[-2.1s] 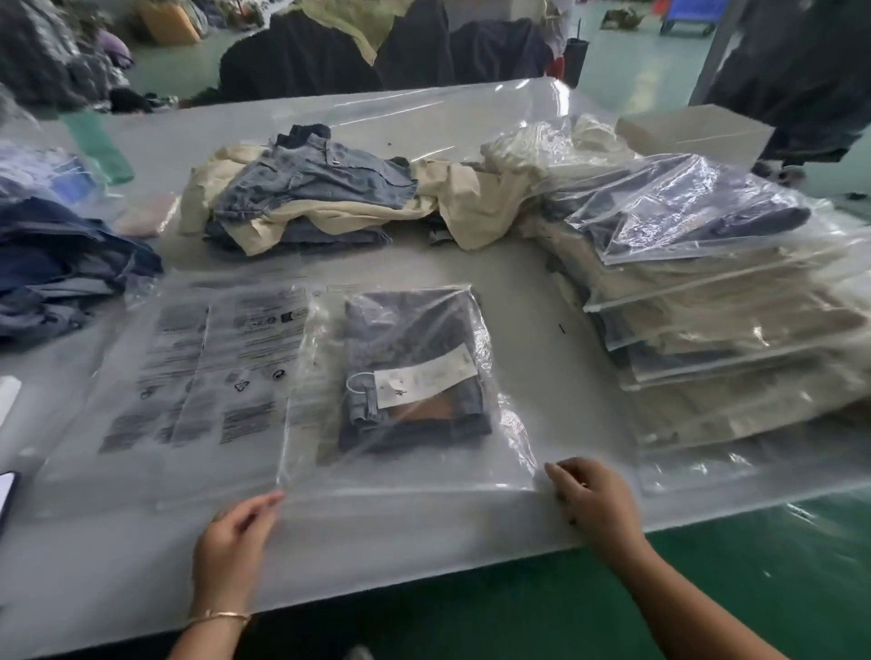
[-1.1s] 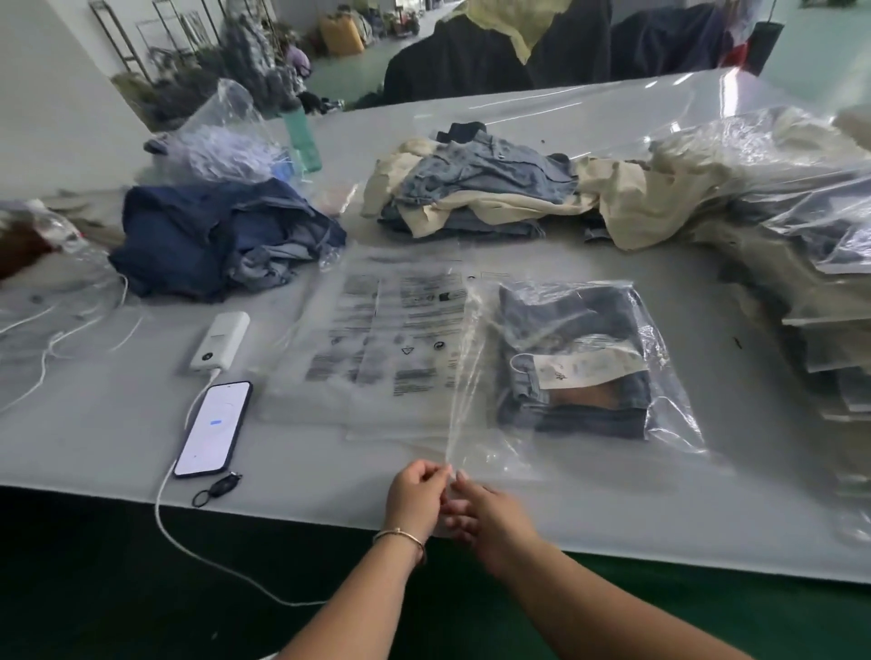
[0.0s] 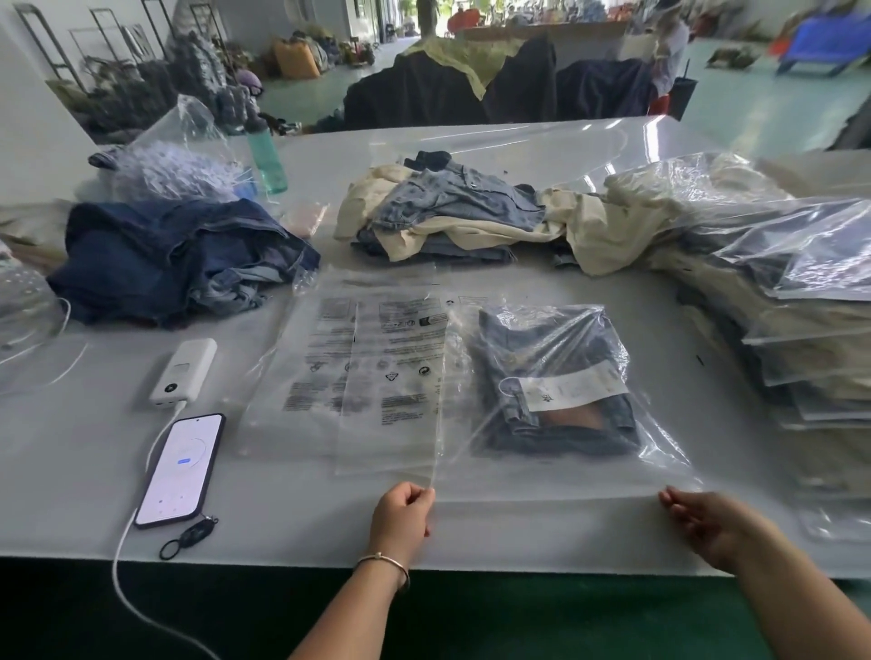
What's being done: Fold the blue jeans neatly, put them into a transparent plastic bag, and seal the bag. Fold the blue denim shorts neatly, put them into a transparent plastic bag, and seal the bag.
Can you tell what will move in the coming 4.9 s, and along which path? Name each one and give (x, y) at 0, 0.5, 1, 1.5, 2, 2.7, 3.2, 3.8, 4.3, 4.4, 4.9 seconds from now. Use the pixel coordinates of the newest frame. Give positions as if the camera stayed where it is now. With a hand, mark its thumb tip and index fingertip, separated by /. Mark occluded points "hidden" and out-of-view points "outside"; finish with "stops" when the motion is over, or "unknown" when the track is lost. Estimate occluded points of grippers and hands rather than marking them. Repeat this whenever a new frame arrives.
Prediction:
clear plastic bag with folded blue jeans: (555, 389) (536, 393) (529, 400) (541, 388) (795, 178) (846, 288) (770, 259) stops
blue denim shorts: (456, 200) (456, 200) (456, 200) (456, 200) (456, 200) (456, 200) (456, 200) (460, 197) (479, 242) (487, 281) (540, 327)
left hand: (428, 489)/(428, 510) (428, 465)/(421, 479) (520, 373)/(492, 399) (554, 335)/(536, 344) (828, 122)/(814, 112) (760, 248)/(766, 243) (478, 258)/(483, 257) (392, 234)/(395, 237) unknown
right hand: (663, 499)/(661, 502) (705, 478)/(712, 481) (609, 376)/(629, 398) (623, 343)/(629, 337) outside (849, 206)/(835, 196) (547, 237)/(543, 223) (436, 207)/(428, 193) (443, 303)/(468, 318) unknown

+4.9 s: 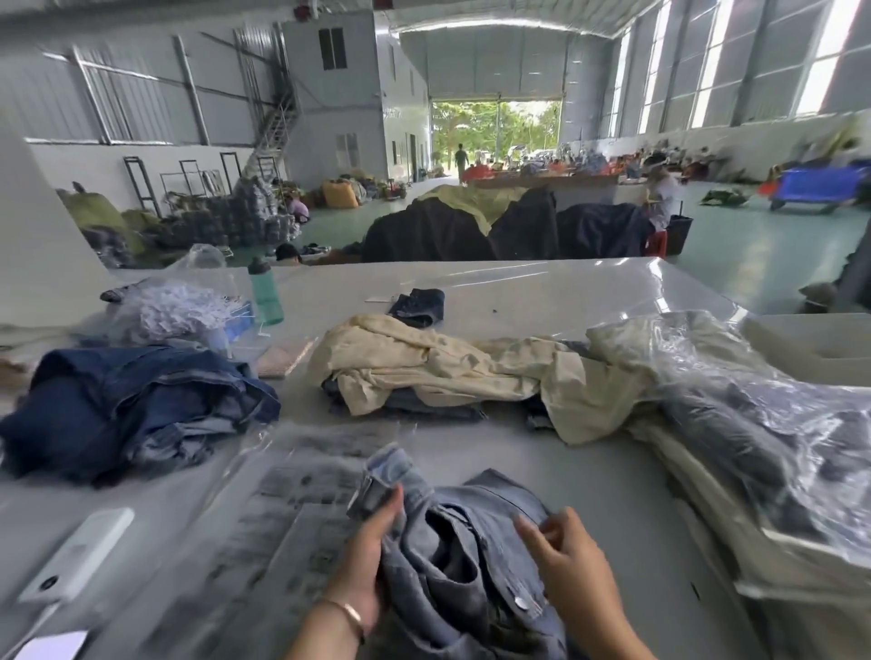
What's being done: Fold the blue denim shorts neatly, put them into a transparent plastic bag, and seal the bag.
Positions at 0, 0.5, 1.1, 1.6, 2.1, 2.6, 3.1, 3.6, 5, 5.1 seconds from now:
blue denim shorts: (463, 565) (466, 593) (447, 568) (447, 454) (426, 549) (419, 523) (429, 607) (435, 595) (559, 586) (529, 555)
clear plastic bag with printed warnings: (313, 531) (313, 531) (306, 529) (343, 520) (301, 538) stops
left hand: (413, 490)/(428, 493) (429, 518)/(432, 527) (296, 587)/(290, 585) (271, 447)/(270, 461) (326, 499)/(312, 513) (343, 477)/(351, 450) (316, 527)/(289, 508) outside/(440, 659) (465, 511)/(478, 511) (419, 470)/(440, 459)
right hand: (511, 515)/(537, 537) (468, 577)/(465, 519) outside/(396, 567) (460, 463)/(454, 409) (363, 587)/(399, 537) (459, 467)/(477, 495) (515, 486)/(550, 534) (515, 614)/(493, 600) (648, 480)/(657, 493) (665, 484)/(674, 492)

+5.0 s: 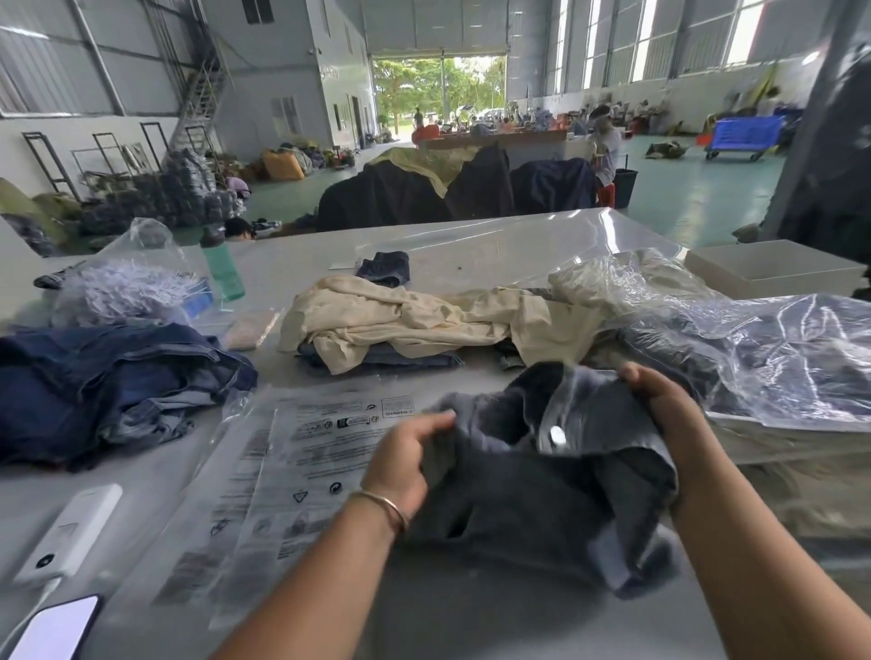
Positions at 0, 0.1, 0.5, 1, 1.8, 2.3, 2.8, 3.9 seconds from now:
blue denim shorts: (544, 476) (518, 453) (474, 539) (455, 527) (458, 520) (503, 466) (458, 412) (462, 496)
left hand: (459, 422)/(470, 420) (416, 385)/(433, 376) (403, 574)/(392, 575) (337, 603)/(350, 609) (295, 654)/(291, 623) (316, 417)/(306, 407) (276, 314)/(275, 311) (326, 391)/(303, 375)
right hand: (613, 379)/(622, 383) (628, 377)/(635, 380) (575, 454)/(564, 454) (410, 489)/(357, 474) (489, 407)/(484, 406) (644, 337)/(630, 322) (630, 303)/(634, 248) (554, 380)/(577, 369)

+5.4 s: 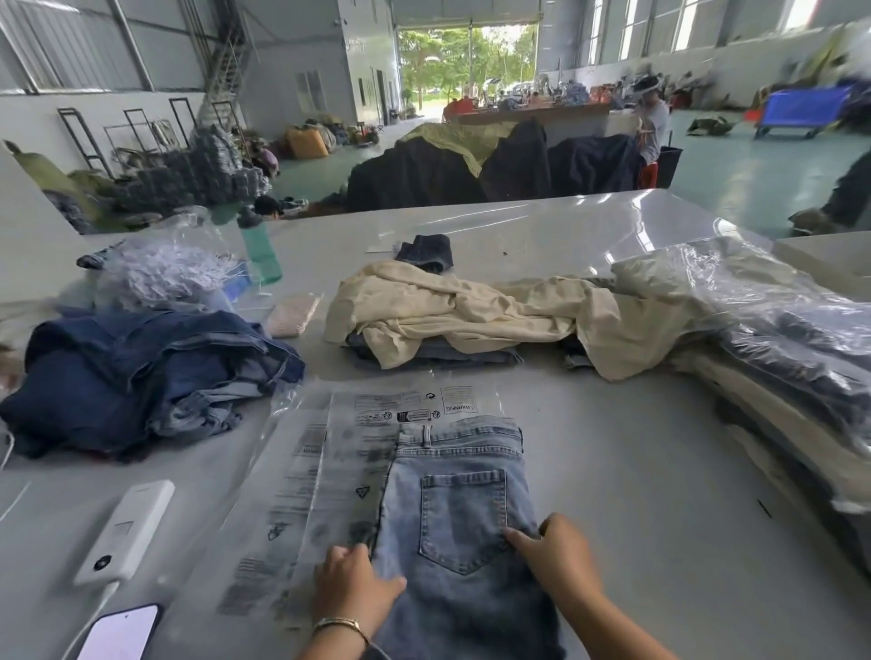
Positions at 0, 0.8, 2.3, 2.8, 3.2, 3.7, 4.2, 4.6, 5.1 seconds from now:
blue denim shorts: (459, 538) (485, 510) (622, 595) (585, 611) (581, 596) (608, 605) (611, 600) (617, 598) (622, 587)
clear plastic bag with printed warnings: (374, 476) (374, 476) (407, 479) (398, 487) (404, 486) (370, 487) (363, 493) stops
left hand: (409, 572)/(368, 556) (443, 493)/(455, 493) (443, 526)/(437, 536) (453, 492)/(452, 504) (494, 541)/(491, 538) (410, 519)/(407, 510) (493, 503)/(493, 505) (500, 526)/(513, 507) (498, 474)/(496, 479)
right hand: (501, 527)/(537, 543) (536, 459)/(540, 450) outside (634, 514)/(617, 456) (581, 556)/(545, 486) (616, 561)/(606, 534) (618, 553)/(619, 529) (624, 552)/(616, 525) (555, 512)/(556, 501)

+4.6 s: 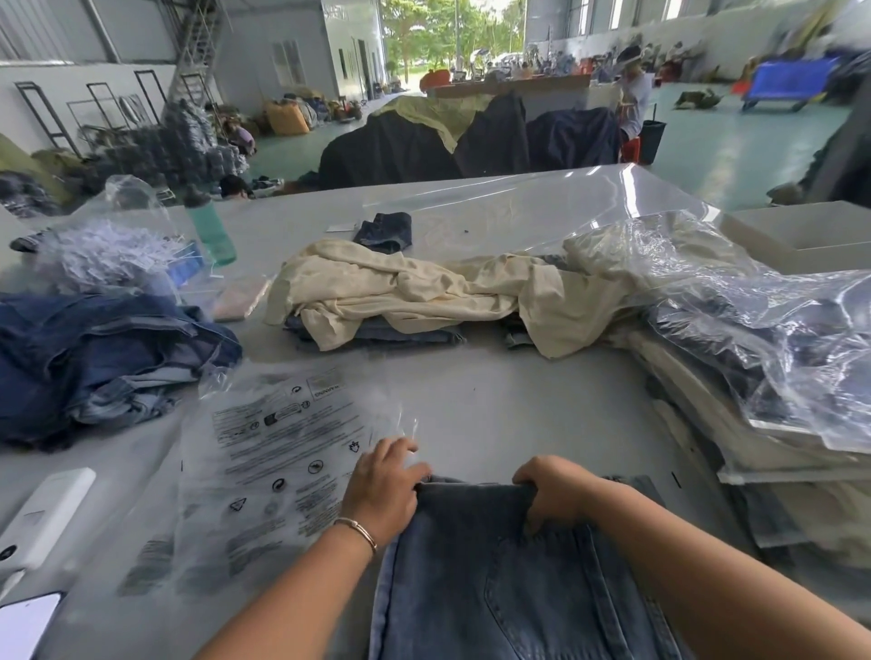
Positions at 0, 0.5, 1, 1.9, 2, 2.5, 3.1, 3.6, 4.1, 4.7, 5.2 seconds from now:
blue denim shorts: (517, 572) (517, 562) (513, 559) (564, 578) (563, 580) (561, 584) (562, 587) (550, 587) (561, 586) (561, 593) (560, 593)
left hand: (411, 505)/(425, 486) (405, 454)/(400, 460) (416, 491)/(407, 454) (399, 617)/(378, 619) outside/(393, 627) (370, 582)/(371, 593) (372, 601)/(381, 597) (355, 581)/(312, 624) outside/(369, 639) (372, 655)/(377, 642) (355, 626)/(367, 608)
right hand: (527, 527)/(525, 501) (462, 490)/(467, 479) (490, 524)/(512, 485) outside/(459, 598) outside/(474, 627) (496, 659)/(473, 602) (526, 630)/(486, 579) outside/(473, 597) (479, 649)/(461, 582) outside/(433, 577) outside/(441, 618)

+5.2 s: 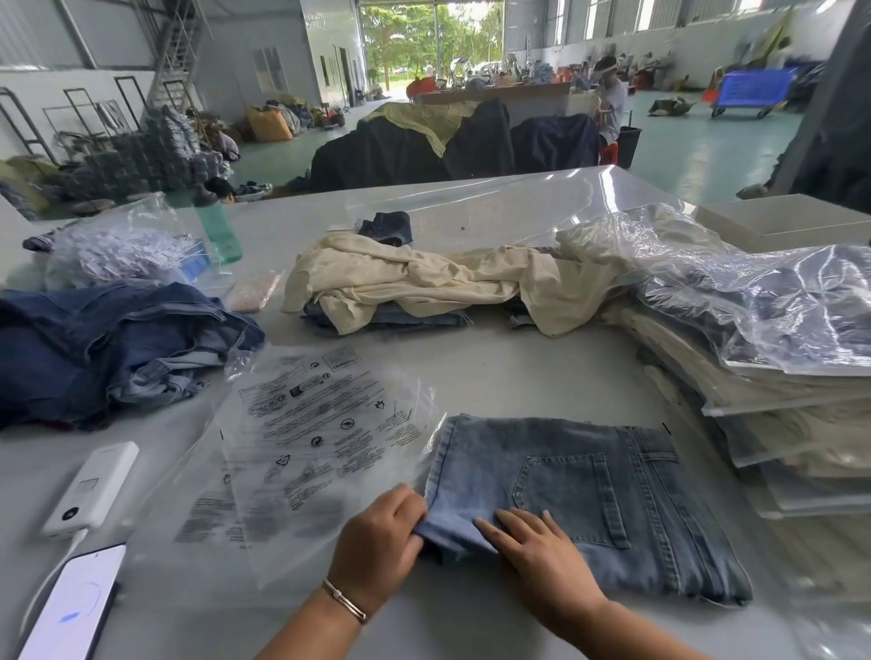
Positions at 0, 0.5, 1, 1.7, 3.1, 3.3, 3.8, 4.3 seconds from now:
blue denim shorts: (578, 504) (576, 502) (575, 503) (574, 501) (570, 537) (570, 531) (559, 459) (480, 520)
clear plastic bag with printed warnings: (320, 445) (320, 445) (320, 445) (320, 445) (320, 445) (320, 449) (321, 444) (337, 437)
left hand: (412, 536)/(421, 521) (417, 540)/(435, 520) (424, 576)/(427, 550) (425, 560)/(399, 561) (362, 509)/(359, 496) (362, 525)/(357, 504) (382, 500)/(369, 510) (377, 444)/(385, 446)
right hand: (499, 587)/(477, 538) (506, 604)/(487, 556) (505, 595)/(485, 548) (503, 531)/(510, 522) (535, 560)/(518, 494) (550, 526)/(521, 492) (558, 457)/(555, 446) (491, 501)/(471, 492)

